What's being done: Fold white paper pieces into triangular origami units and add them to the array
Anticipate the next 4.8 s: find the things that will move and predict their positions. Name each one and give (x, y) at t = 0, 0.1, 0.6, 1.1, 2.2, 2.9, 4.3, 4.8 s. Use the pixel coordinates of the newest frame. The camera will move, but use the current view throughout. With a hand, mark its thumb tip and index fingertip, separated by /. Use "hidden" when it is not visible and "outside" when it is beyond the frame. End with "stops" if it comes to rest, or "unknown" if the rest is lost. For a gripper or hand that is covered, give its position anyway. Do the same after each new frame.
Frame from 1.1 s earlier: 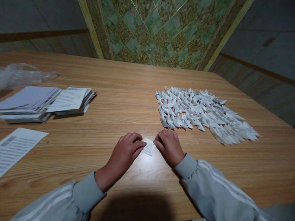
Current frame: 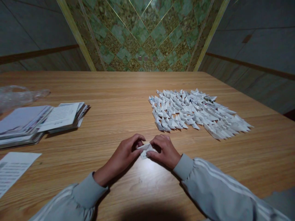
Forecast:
left hand: (145, 149)/(145, 146) (146, 148)/(145, 146) (145, 154)/(145, 157) (141, 156)/(140, 159) (140, 154)/(137, 156) (146, 159)/(146, 156) (141, 152)/(140, 157) (143, 153)/(142, 158)
right hand: (146, 154)/(149, 148) (146, 152)/(149, 149) (149, 152)/(151, 154) (149, 158)/(150, 156) (150, 154)/(154, 153) (150, 153)/(148, 150) (148, 151)/(151, 154) (147, 153)/(150, 155)

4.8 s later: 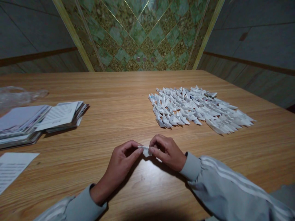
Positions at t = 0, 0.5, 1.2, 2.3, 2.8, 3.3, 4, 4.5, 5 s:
left hand: (144, 149)/(144, 154) (148, 157)/(149, 143) (149, 159)/(145, 145) (144, 150)/(146, 152) (148, 152)/(146, 143) (144, 149)/(147, 140) (142, 147)/(142, 147) (146, 151)/(141, 148) (150, 154)/(150, 156)
right hand: (149, 149)/(152, 151) (149, 145)/(153, 150) (146, 152)/(145, 148) (154, 147)/(153, 152) (153, 153)/(148, 154) (146, 153)/(146, 148) (154, 148)/(147, 150) (148, 150)/(148, 145) (147, 149)/(149, 152)

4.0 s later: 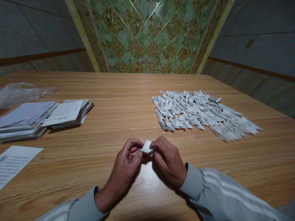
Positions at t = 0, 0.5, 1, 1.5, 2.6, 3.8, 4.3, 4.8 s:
folded white paper boat: (147, 149) (147, 153) (147, 153) (151, 154) (150, 154) (148, 158) (147, 151) (144, 144)
left hand: (144, 149)/(144, 148) (147, 153)/(143, 150) (151, 156)/(151, 159) (153, 159)/(153, 162) (149, 155)/(148, 156) (146, 151)/(146, 158) (142, 147)/(141, 153) (133, 139)/(131, 142)
right hand: (156, 151)/(149, 152) (150, 152)/(150, 147) (149, 151)/(151, 154) (153, 146)/(155, 154) (151, 149)/(153, 155) (149, 152)/(151, 157) (156, 144)/(156, 149) (160, 145)/(157, 145)

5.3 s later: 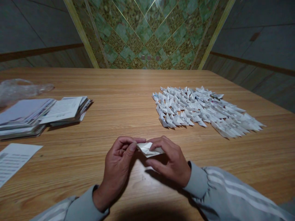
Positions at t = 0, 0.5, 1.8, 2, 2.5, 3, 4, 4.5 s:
folded white paper boat: (148, 149) (149, 145) (148, 149) (148, 148) (147, 147) (147, 144) (143, 143) (147, 145)
left hand: (136, 143)/(134, 146) (136, 140)/(134, 141) (146, 149)/(146, 152) (145, 147)/(144, 152) (147, 148)/(147, 154) (143, 142)/(146, 151) (144, 144)/(143, 146) (142, 142)/(141, 146)
right hand: (148, 159)/(150, 153) (152, 146)/(155, 147) (149, 150)/(150, 155) (149, 149)/(152, 156) (148, 151)/(151, 157) (150, 147)/(153, 154) (151, 144)/(154, 150) (157, 138)/(151, 146)

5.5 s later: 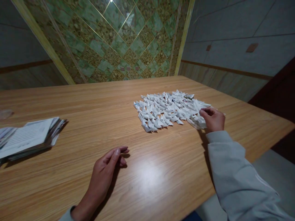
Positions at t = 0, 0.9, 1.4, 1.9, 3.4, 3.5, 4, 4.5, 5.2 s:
folded white paper boat: (200, 110) (191, 124) (191, 124) (190, 122) (189, 123) (189, 123) (187, 122) (191, 126) (191, 126)
left hand: (122, 148)/(126, 149) (125, 152)/(126, 150) (125, 153)/(126, 151) (127, 155)/(127, 150) (125, 155)/(127, 151) (125, 155)/(127, 151) (125, 155)/(126, 151) (124, 153)/(128, 150) unknown
right hand: (199, 110)/(199, 110) (194, 123)/(194, 125) (194, 123)/(194, 125) (190, 123)/(191, 122) (193, 121)/(191, 122) (190, 120)/(189, 122) (189, 120)/(189, 122) (157, 129)/(157, 132) (126, 164)/(130, 169)

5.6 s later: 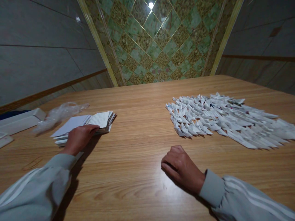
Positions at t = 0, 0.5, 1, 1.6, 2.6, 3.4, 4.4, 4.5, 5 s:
small white printed paper sheet: (98, 121) (98, 122) (160, 154) (168, 159) (168, 156) (169, 156) (168, 157) (167, 157) (168, 152)
left hand: (97, 129)/(99, 129) (93, 125)/(92, 126) (164, 172)/(164, 171) (162, 170)/(163, 155) (161, 176)/(170, 166) (163, 181)/(169, 166) (157, 173)/(161, 170) (159, 171)/(161, 168) (162, 160)/(164, 164)
right hand: (162, 164)/(164, 169) (163, 163)/(164, 168) (169, 165)/(165, 158) (177, 159)/(184, 165) (176, 154)/(181, 157) (176, 155)/(178, 151) (177, 160)/(170, 150) (173, 166)/(169, 158) (173, 159)/(175, 161)

